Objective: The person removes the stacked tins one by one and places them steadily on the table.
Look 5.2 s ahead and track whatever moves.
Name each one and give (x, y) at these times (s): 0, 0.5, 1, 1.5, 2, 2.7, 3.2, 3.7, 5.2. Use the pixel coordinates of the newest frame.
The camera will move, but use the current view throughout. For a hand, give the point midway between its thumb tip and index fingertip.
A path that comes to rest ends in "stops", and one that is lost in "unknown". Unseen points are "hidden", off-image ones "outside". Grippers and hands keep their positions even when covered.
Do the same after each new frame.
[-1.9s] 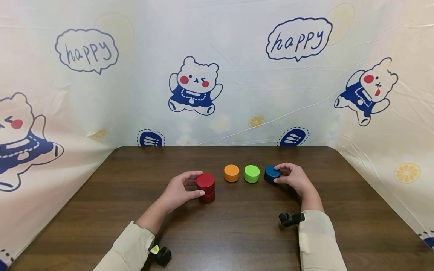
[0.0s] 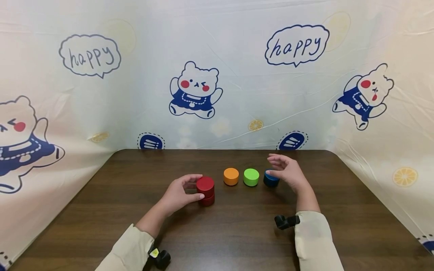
red round tin: (205, 186) (205, 186) (205, 186) (205, 186) (205, 186) (205, 186) (205, 186) (205, 184) (214, 181)
right hand: (262, 165) (256, 164) (252, 164) (247, 164) (240, 164) (225, 168) (212, 173) (202, 182) (209, 182)

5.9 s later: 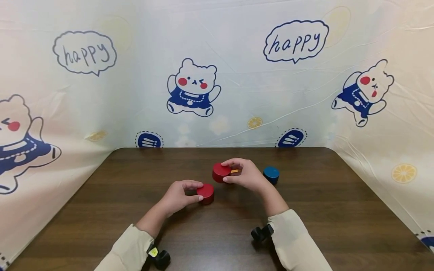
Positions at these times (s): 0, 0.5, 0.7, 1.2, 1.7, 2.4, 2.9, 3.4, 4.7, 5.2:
red round tin: (222, 172) (225, 174) (227, 174) (231, 174) (236, 172) (245, 168) (250, 167) (255, 165) (272, 161) (278, 161)
right hand: (216, 173) (220, 174) (222, 174) (227, 173) (232, 172) (241, 169) (245, 167) (251, 165) (269, 161) (275, 160)

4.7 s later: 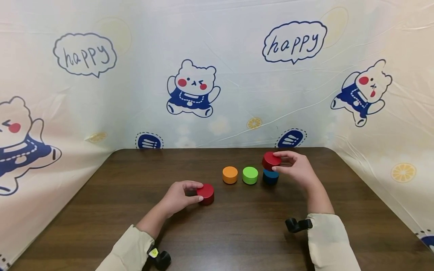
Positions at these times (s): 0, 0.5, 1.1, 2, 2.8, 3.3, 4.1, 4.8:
red round tin: (272, 161) (278, 161) (284, 162) (289, 166) (291, 171) (292, 174) stops
right hand: (268, 161) (274, 160) (280, 161) (286, 165) (287, 169) (287, 173) stops

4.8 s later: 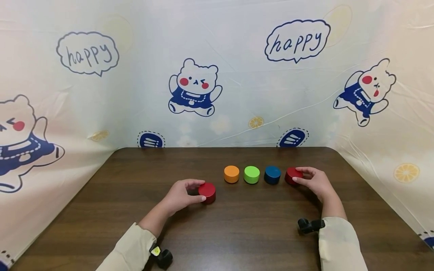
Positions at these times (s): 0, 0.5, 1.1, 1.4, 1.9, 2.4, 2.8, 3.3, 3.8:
red round tin: (207, 193) (207, 192) (210, 188) (210, 185) (210, 179) (208, 176) (207, 175) (208, 175) hidden
left hand: (199, 191) (199, 190) (202, 185) (202, 182) (203, 177) (201, 174) stops

